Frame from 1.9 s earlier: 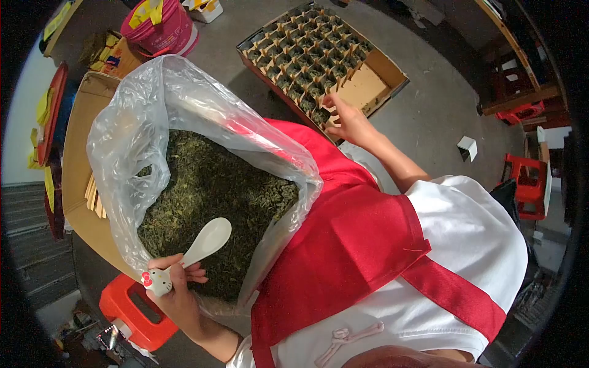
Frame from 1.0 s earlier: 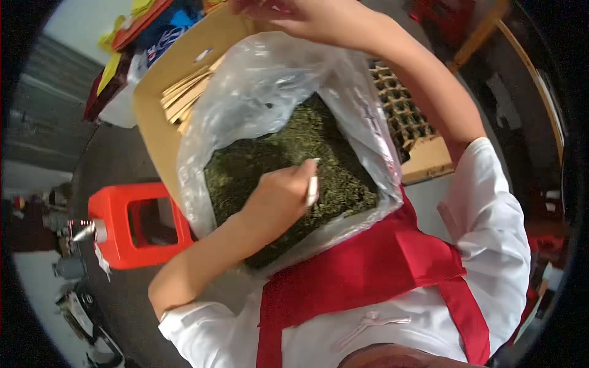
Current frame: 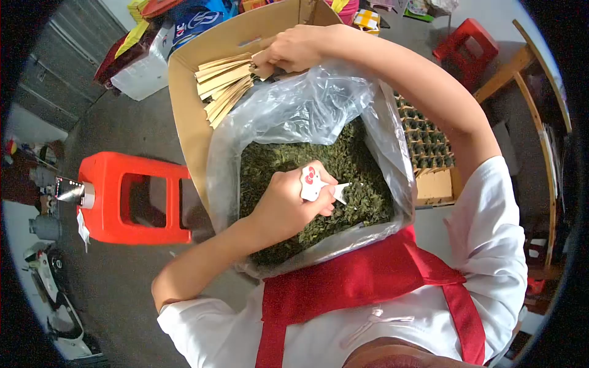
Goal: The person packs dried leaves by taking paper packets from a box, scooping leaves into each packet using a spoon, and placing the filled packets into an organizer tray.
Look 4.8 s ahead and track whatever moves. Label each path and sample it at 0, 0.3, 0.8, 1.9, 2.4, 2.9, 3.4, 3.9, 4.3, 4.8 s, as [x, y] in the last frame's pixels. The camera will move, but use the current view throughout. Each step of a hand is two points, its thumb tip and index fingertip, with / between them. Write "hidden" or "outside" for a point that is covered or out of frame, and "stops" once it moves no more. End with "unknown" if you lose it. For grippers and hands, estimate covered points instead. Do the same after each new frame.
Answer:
white Hello Kitty spoon: [329, 189] [330, 191] [318, 186] [246, 195] [306, 194] [345, 180] [320, 199] [308, 204] [295, 187] [330, 177]
brown paper packet: [261, 63] [268, 54] [305, 6] [327, 194] [347, 201] [349, 201] [344, 169] [344, 178] [351, 182] [352, 181]
left hand: [328, 190]/[331, 188] [330, 192]/[333, 190] [310, 184]/[313, 182] [226, 192]/[230, 189] [314, 189]/[306, 189] [351, 177]/[333, 171] [320, 203]/[313, 197] [307, 196]/[305, 199] [291, 179]/[286, 181] [337, 180]/[323, 178]
right hand: [277, 69]/[270, 66] [291, 52]/[291, 50] outside [348, 203]/[335, 183] [358, 212]/[353, 193] [356, 210]/[357, 192] [355, 187]/[362, 172] [361, 188]/[353, 171] [362, 188]/[346, 162] [363, 190]/[349, 160]

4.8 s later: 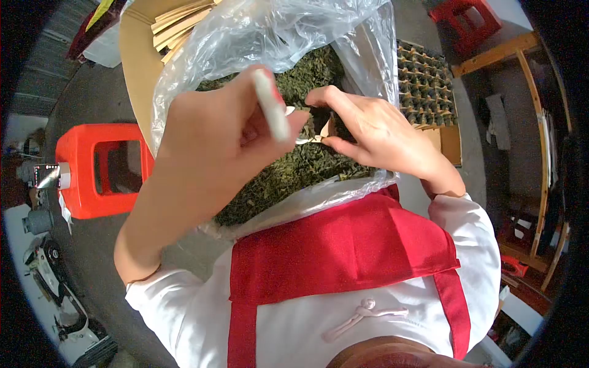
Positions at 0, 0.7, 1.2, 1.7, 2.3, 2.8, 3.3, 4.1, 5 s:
white Hello Kitty spoon: [281, 118] [295, 113] [270, 131] [265, 123] [295, 128] [257, 148] [172, 166] [261, 129] [276, 123]
brown paper packet: [321, 127] [323, 123] [320, 123] [328, 132] hidden hidden [471, 121] [411, 132] hidden
left hand: [290, 122]/[272, 119] [297, 116]/[282, 112] [280, 129]/[258, 131] [272, 112]/[262, 117] [297, 124]/[288, 121] [232, 118]/[221, 129] [75, 187]/[85, 153] [249, 130]/[245, 121] [276, 126]/[280, 123]
right hand: [336, 139]/[316, 101] [336, 137]/[319, 102] [327, 133]/[331, 105] [324, 154]/[333, 113] [331, 157]/[331, 124] [321, 160]/[338, 132] [456, 132]/[472, 113] [409, 146]/[424, 132] [256, 7]/[242, 4]

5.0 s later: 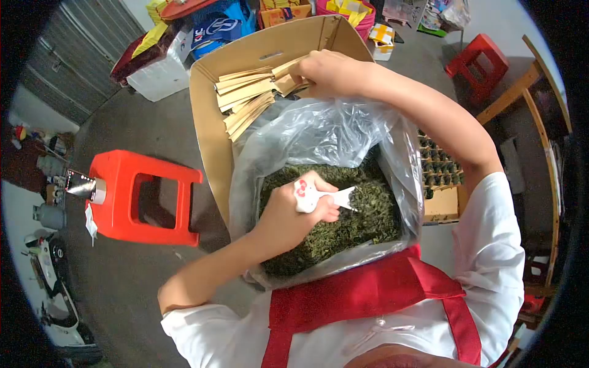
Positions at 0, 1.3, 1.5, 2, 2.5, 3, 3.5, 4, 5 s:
white Hello Kitty spoon: [329, 196] [292, 211] [268, 219] [279, 209] [315, 201] [357, 184] [341, 221] [318, 225] [296, 217]
brown paper packet: [291, 74] [378, 151] [355, 187] [347, 174] [361, 200] [361, 202] [355, 191] [361, 195] [359, 197]
left hand: [330, 198]/[332, 196] [284, 211]/[285, 203] [258, 221]/[259, 213] [269, 210]/[271, 202] [322, 201]/[317, 197] [363, 187]/[345, 181] [345, 226]/[336, 217] [321, 221]/[316, 223] [290, 211]/[289, 211]
right hand: [313, 88]/[301, 83] [408, 152]/[407, 144] [380, 189]/[371, 182] [356, 196]/[349, 182] [365, 209]/[362, 191] [368, 210]/[365, 191] [365, 202]/[364, 191] [367, 207]/[364, 185] [368, 210]/[363, 197]

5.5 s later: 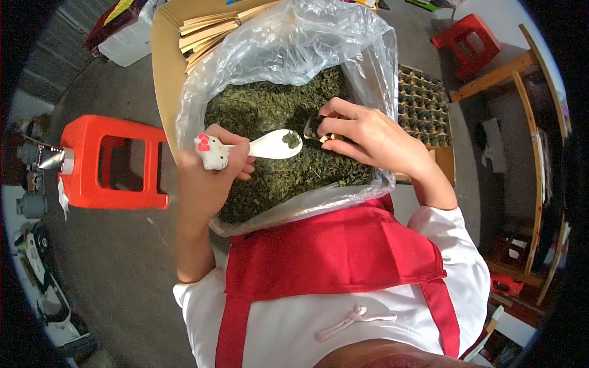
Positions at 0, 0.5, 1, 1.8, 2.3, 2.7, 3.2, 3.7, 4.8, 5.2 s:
white Hello Kitty spoon: [249, 149] [251, 150] [252, 150] [238, 153] [221, 146] [223, 147] [228, 147] [225, 147] [244, 146] [243, 150]
brown paper packet: [318, 130] [330, 136] [319, 135] [322, 132] [324, 136] [325, 133] [483, 126] [422, 157] [411, 147] [411, 147]
left hand: [244, 142]/[243, 144] [240, 141]/[240, 143] [236, 141]/[237, 143] [229, 149]/[230, 146] [209, 143]/[211, 140] [212, 143]/[212, 141] [203, 140]/[206, 142] [205, 139]/[203, 137] [232, 146]/[227, 143] [245, 154]/[237, 148]
right hand: [331, 146]/[321, 127] [332, 150]/[318, 121] [334, 155]/[339, 144] [330, 157]/[316, 113] [330, 149]/[307, 114] [331, 152]/[324, 119] [456, 141]/[477, 99] [411, 163]/[425, 150] outside [258, 17]/[240, 12]

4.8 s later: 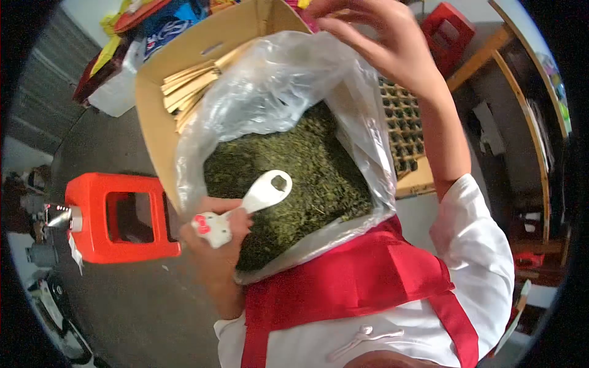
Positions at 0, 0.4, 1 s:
brown paper packet: hidden [223, 64] [215, 49]
left hand: [236, 208]/[230, 204] [249, 213]/[240, 208] [254, 213]/[243, 211]
right hand: [342, 31]/[340, 17] [236, 64]/[218, 61] [238, 46]/[214, 46]

